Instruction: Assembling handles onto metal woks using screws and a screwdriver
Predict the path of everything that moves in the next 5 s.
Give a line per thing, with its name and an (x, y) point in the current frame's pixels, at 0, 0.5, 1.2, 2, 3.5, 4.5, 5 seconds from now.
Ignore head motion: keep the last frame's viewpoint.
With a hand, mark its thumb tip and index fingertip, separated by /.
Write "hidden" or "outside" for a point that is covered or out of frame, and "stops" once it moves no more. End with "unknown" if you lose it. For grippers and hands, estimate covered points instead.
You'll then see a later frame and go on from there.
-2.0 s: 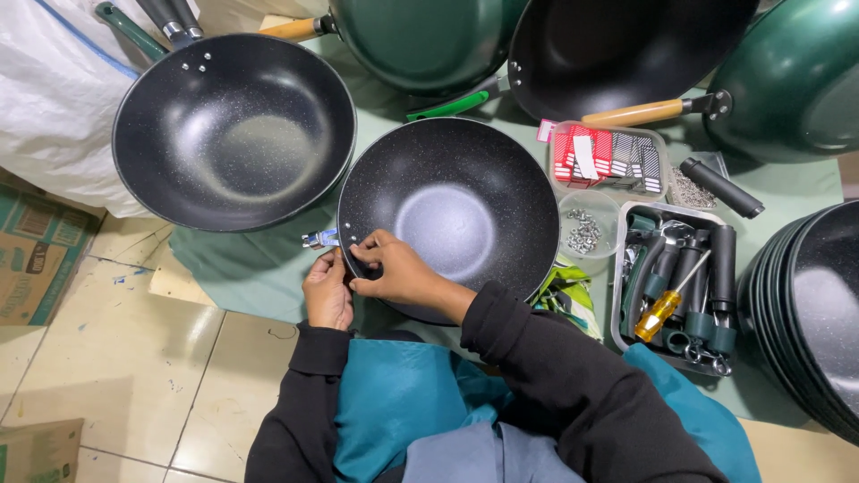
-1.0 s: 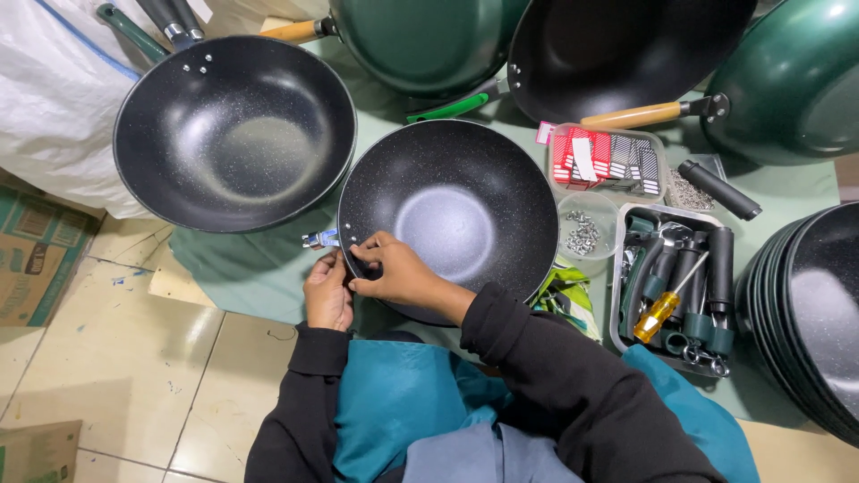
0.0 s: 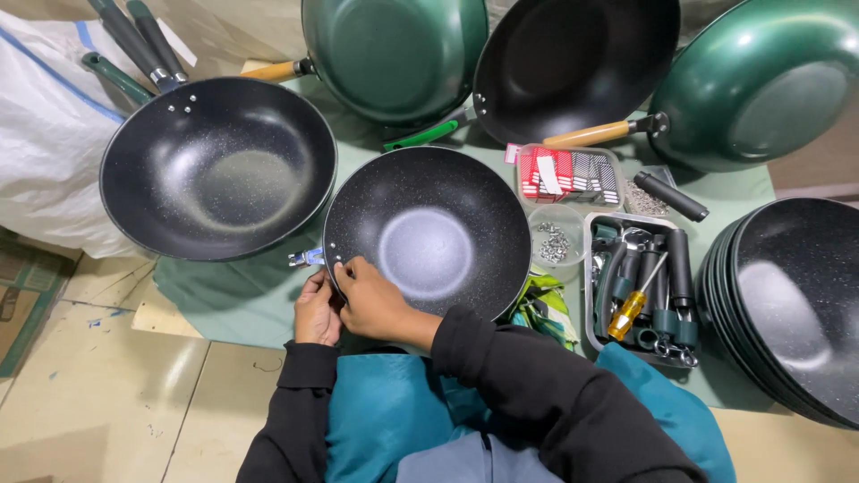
green wok with speckled black interior and metal handle bracket: (427, 241) (427, 239) (460, 196) (525, 210) (516, 216) stops
left hand: (326, 270)/(327, 272) (326, 265)/(326, 270) (465, 115)/(459, 107) (608, 170)/(608, 166) (599, 179)/(601, 175) (602, 177)/(602, 180) (602, 189)/(598, 181)
right hand: (346, 308)/(339, 265) (361, 301)/(340, 261) (467, 179)/(470, 127) (609, 198)/(598, 178) (593, 205)/(586, 195) stops

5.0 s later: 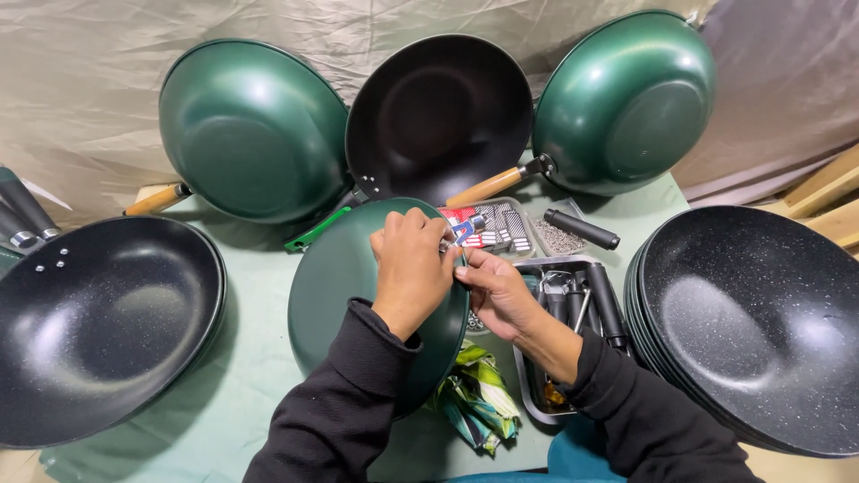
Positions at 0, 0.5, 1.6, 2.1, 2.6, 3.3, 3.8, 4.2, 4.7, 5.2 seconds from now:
green wok with speckled black interior and metal handle bracket: (377, 303) (379, 302) (378, 306) (380, 305) (373, 303) (274, 328) (289, 331) (319, 336) (331, 339) (326, 338)
left hand: (456, 251)/(447, 245) (451, 240)/(450, 244) (448, 243)/(450, 247) (453, 249)/(448, 250) (440, 245)/(440, 246) (311, 258)/(292, 265) (176, 360)/(177, 367) (208, 399)/(215, 403) (231, 401)/(237, 406) (225, 406)/(232, 407)
right hand: (456, 269)/(451, 256) (458, 269)/(451, 257) (454, 271)/(449, 259) (457, 273)/(449, 260) (448, 270)/(443, 257) (303, 321)/(310, 267) (213, 411)/(168, 370) (247, 430)/(220, 395) (262, 429)/(239, 398) (248, 441)/(237, 396)

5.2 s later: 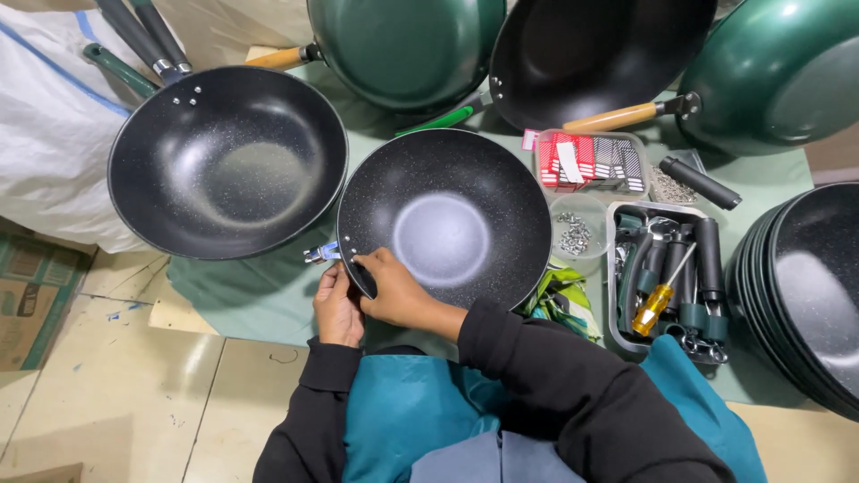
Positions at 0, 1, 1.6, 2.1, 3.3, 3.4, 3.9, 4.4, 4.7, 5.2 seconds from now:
left hand: (337, 266)/(342, 269) (342, 265)/(340, 263) (345, 267)/(339, 259) (347, 266)/(337, 259) (344, 260)/(336, 258) (345, 261)/(338, 257) (346, 261)/(338, 257) (325, 253)/(329, 258) (332, 257)/(340, 251) (355, 257)/(348, 259)

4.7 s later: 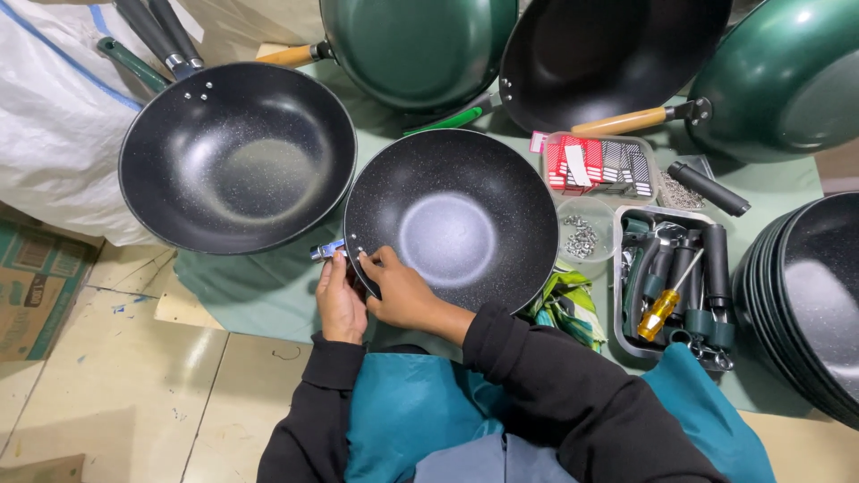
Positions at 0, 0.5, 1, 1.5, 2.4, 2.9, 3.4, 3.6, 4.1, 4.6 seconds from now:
green wok with speckled black interior and metal handle bracket: (451, 229) (449, 227) (451, 227) (450, 226) (450, 226) (449, 224) (450, 226) (448, 223) (451, 207) (453, 190)
left hand: (336, 254)/(344, 249) (358, 254)/(352, 256) (346, 258)/(348, 258) (341, 255)/(341, 258) (349, 254)/(342, 252) (363, 251)/(356, 241) (370, 265)/(353, 241) (397, 269)/(370, 260) (394, 270)/(365, 218) (396, 271)/(368, 216)
right hand: (374, 297)/(363, 258) (369, 309)/(362, 258) (391, 276)/(360, 260) (389, 276)/(362, 258) (388, 277)/(361, 256) (364, 252)/(337, 230) (350, 226)/(339, 228) (349, 209)/(338, 219) (367, 136)/(383, 146) (511, 68)/(505, 51)

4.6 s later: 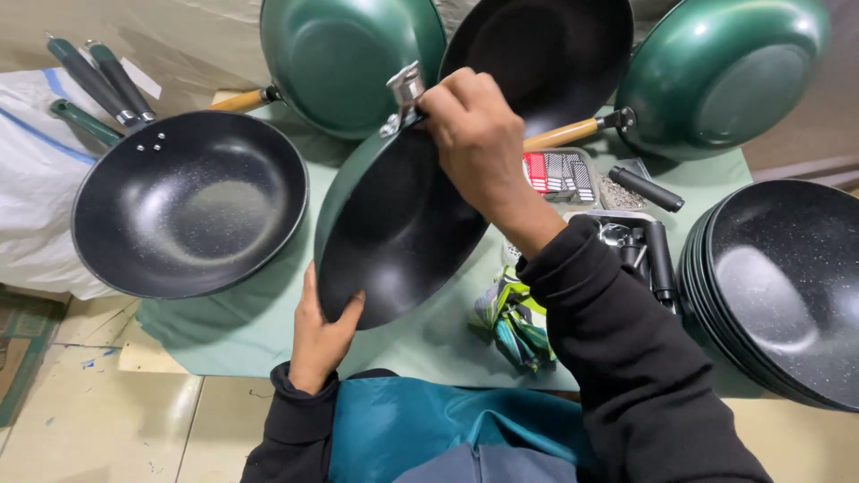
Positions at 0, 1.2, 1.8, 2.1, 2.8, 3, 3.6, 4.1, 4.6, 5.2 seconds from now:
green wok with speckled black interior and metal handle bracket: (400, 221) (422, 274) (414, 276) (420, 272) (436, 267) (436, 267) (436, 267) (425, 278) (417, 274) (416, 271)
yellow-handled screwdriver: (617, 296) (617, 296) (617, 296) (617, 296) (638, 308) (640, 300) (646, 276) (440, 240) (439, 234) (442, 233)
left hand: (358, 301)/(326, 251) (331, 244)/(325, 233) (327, 261)/(313, 243) (353, 253)/(343, 226) (618, 304)/(622, 292) (645, 327)/(630, 297) (639, 295)/(631, 274) (443, 247)/(440, 242) (438, 238)/(438, 236) (438, 238)/(441, 234)
right hand: (433, 112)/(423, 101) (515, 221)/(523, 227) (499, 218)/(502, 212) (597, 186)/(595, 183) (639, 274)/(636, 274) (636, 281)/(636, 286) (652, 251)/(653, 259) (512, 210)/(518, 185) (513, 222)/(506, 202) (514, 222)/(499, 196)

